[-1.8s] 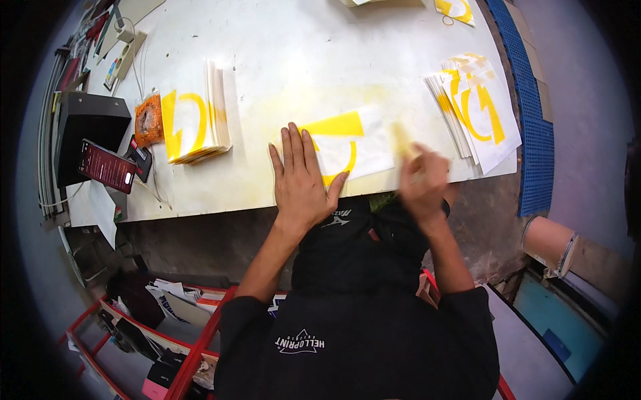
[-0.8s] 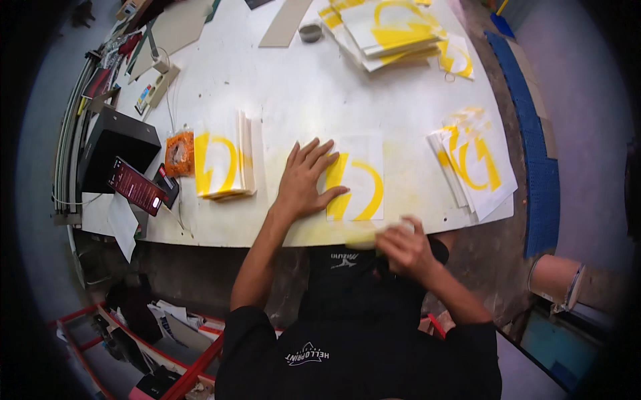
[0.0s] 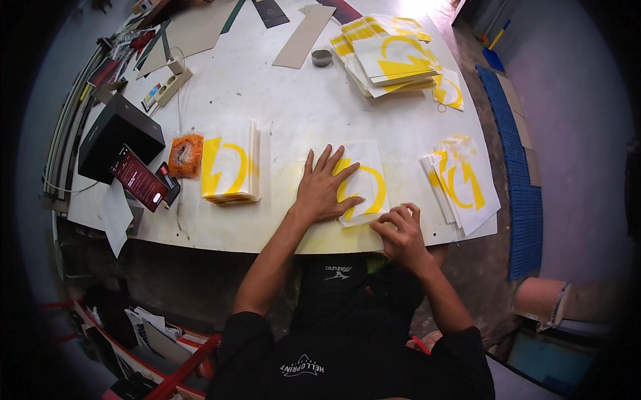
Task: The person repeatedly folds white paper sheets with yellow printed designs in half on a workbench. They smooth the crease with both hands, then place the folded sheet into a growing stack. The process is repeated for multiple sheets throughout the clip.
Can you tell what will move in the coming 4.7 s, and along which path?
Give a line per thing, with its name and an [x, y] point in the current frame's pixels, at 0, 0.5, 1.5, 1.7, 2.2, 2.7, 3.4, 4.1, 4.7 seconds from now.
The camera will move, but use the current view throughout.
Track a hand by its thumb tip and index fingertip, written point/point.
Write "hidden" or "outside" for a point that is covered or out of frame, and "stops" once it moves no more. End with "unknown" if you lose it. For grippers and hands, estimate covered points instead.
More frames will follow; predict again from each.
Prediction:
white paper bag with yellow logo: [359, 183] [362, 179] [362, 170] [363, 171] [364, 169] [356, 164] [326, 142] [252, 188] [299, 185]
translucent yellow plastic creasing tool: [365, 227] [368, 221] [401, 201] [398, 206] [391, 214] [399, 192] [403, 188] [403, 194] [414, 191]
left hand: [360, 201]/[355, 163] [366, 202]/[355, 158] [370, 202]/[360, 156] [369, 197]/[360, 154] [366, 196]/[358, 155] [355, 192]/[353, 158] [298, 158]/[298, 151] [212, 189]/[214, 179] [263, 174]/[265, 176]
right hand: [382, 233]/[373, 224] [388, 233]/[378, 225] [413, 206]/[414, 191] [408, 219]/[413, 203] [400, 223]/[404, 210] [398, 203]/[403, 188] [398, 204]/[406, 193] [409, 215]/[415, 206] [390, 224]/[396, 212]

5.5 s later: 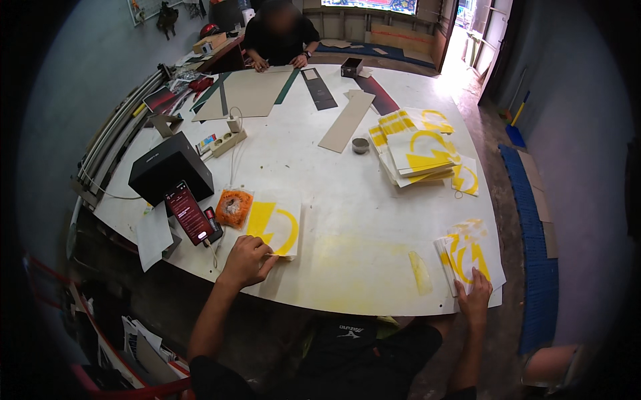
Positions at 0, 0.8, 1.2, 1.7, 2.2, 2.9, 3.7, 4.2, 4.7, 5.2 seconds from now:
white paper bag with yellow logo: [472, 260] [370, 279] [358, 277] [380, 279] [380, 287] [379, 284] [373, 279] [376, 261] [374, 252] [374, 249]
left hand: [272, 259]/[269, 253] [343, 276]/[346, 264] [321, 268]/[330, 266] [340, 265]/[348, 269] [343, 269]/[350, 272] [343, 274]/[347, 267] [357, 264]/[361, 266] [355, 249]/[364, 244] [352, 268]/[341, 243] [352, 265]/[346, 244]
right hand: [461, 282]/[474, 270] [372, 316]/[370, 302] [416, 289]/[428, 276] [412, 279]/[410, 279] [415, 285]/[415, 284] [410, 287]/[409, 281] [402, 269]/[398, 275] [393, 292]/[393, 271] [395, 268]/[399, 264] [392, 258]/[398, 258]

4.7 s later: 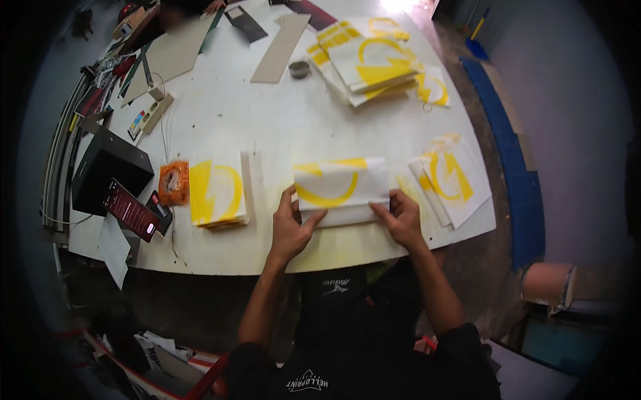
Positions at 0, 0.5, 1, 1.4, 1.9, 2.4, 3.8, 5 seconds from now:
white paper bag with yellow logo: [342, 190] [339, 187] [343, 189] [344, 191] [347, 192] [362, 190] [357, 189] [347, 193]
translucent yellow plastic creasing tool: [405, 191] [405, 191] [405, 191] [405, 191] [405, 191] [405, 191] [405, 191] [406, 212]
left hand: [321, 213]/[302, 186] [319, 210]/[304, 188] [331, 232]/[338, 217] [333, 252]/[325, 225] [327, 254]/[314, 227] [340, 244]/[334, 222] [340, 231]/[328, 201] [345, 246]/[309, 180]
right hand: [371, 203]/[374, 197] [365, 192]/[372, 189] [364, 228]/[369, 211] [353, 238]/[354, 223] [333, 246]/[329, 229] [340, 232]/[335, 211] [332, 200]/[331, 170] [402, 231]/[411, 221]

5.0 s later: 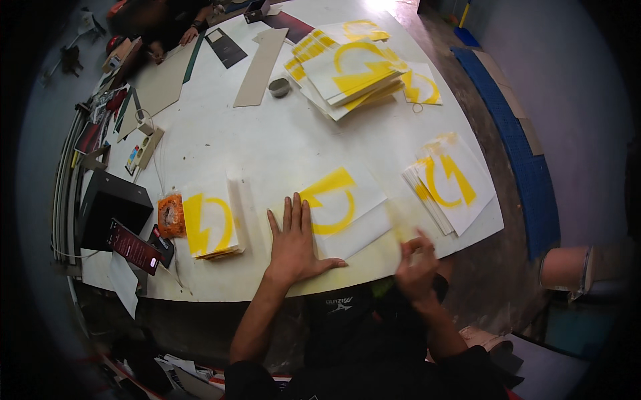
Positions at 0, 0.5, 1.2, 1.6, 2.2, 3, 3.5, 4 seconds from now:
white paper bag with yellow logo: [340, 211] [340, 214] [341, 216] [339, 225] [338, 234] stops
translucent yellow plastic creasing tool: [401, 226] [362, 259] [380, 168] stops
left hand: [344, 265]/[301, 202] [340, 266]/[296, 202] [327, 266]/[306, 196] [321, 255]/[323, 239] [323, 276]/[324, 261] [322, 276]/[323, 263] [319, 280]/[321, 265] [356, 281]/[344, 256]
right hand: [401, 245]/[409, 234] [379, 265]/[374, 255] [374, 198]/[376, 177] [367, 242]/[360, 229] [369, 268]/[365, 253] [368, 266]/[364, 253] [338, 278]/[332, 263] [369, 258]/[371, 240]

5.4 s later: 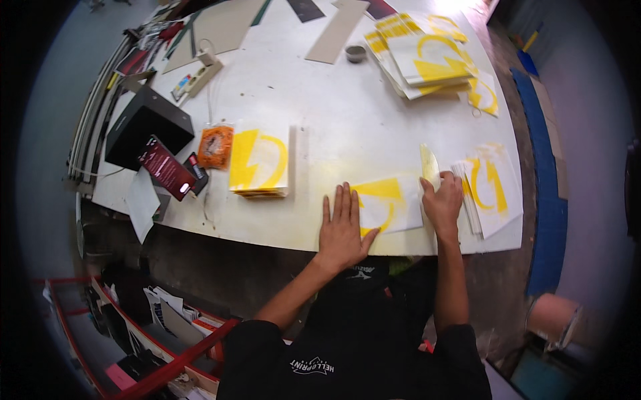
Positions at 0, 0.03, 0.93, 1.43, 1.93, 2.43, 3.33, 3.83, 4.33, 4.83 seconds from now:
white paper bag with yellow logo: [381, 206] [382, 206] [384, 207] [390, 200] [384, 206] [385, 210] [381, 202] [371, 188] [261, 155] [261, 156]
translucent yellow plastic creasing tool: [430, 167] [429, 169] [435, 203] [409, 234] [379, 265] [384, 244] [439, 215] [437, 204] [433, 214] [433, 214]
left hand: [376, 230]/[352, 193] [376, 230]/[351, 194] [398, 233]/[364, 198] [387, 178]/[393, 177] [378, 223]/[383, 191] [377, 237]/[385, 203] [389, 242]/[392, 215] [349, 208]/[348, 204] [256, 185]/[262, 178] [349, 229]/[349, 210]
right hand: [431, 181]/[438, 177] [431, 181]/[437, 177] [443, 220]/[447, 215] [388, 241]/[382, 231] [397, 280]/[395, 265] [398, 247]/[394, 234] [442, 228]/[448, 215] [440, 217]/[446, 203] [446, 217]/[457, 206] [474, 216]/[473, 205]

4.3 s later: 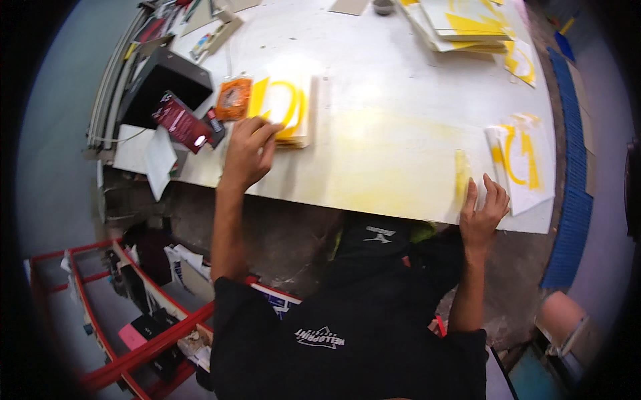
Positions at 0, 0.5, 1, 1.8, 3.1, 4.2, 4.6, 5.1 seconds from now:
white paper bag with yellow logo: [525, 161] [523, 158] [413, 179] [410, 184] [393, 147] [423, 170] [420, 159] [419, 154]
left hand: [274, 136]/[280, 129] [371, 186]/[372, 164] [370, 167]/[382, 164] [375, 174]/[355, 143] [382, 183]/[386, 165] [403, 237]/[405, 200] [392, 205]/[395, 189] [396, 212]/[398, 187]
right hand: [476, 185]/[489, 174] [505, 188]/[506, 175] [452, 187]/[454, 181] [448, 208]/[443, 185] [425, 158]/[439, 143] [393, 189]/[396, 166] [390, 155]/[394, 124] [383, 163]/[389, 129]

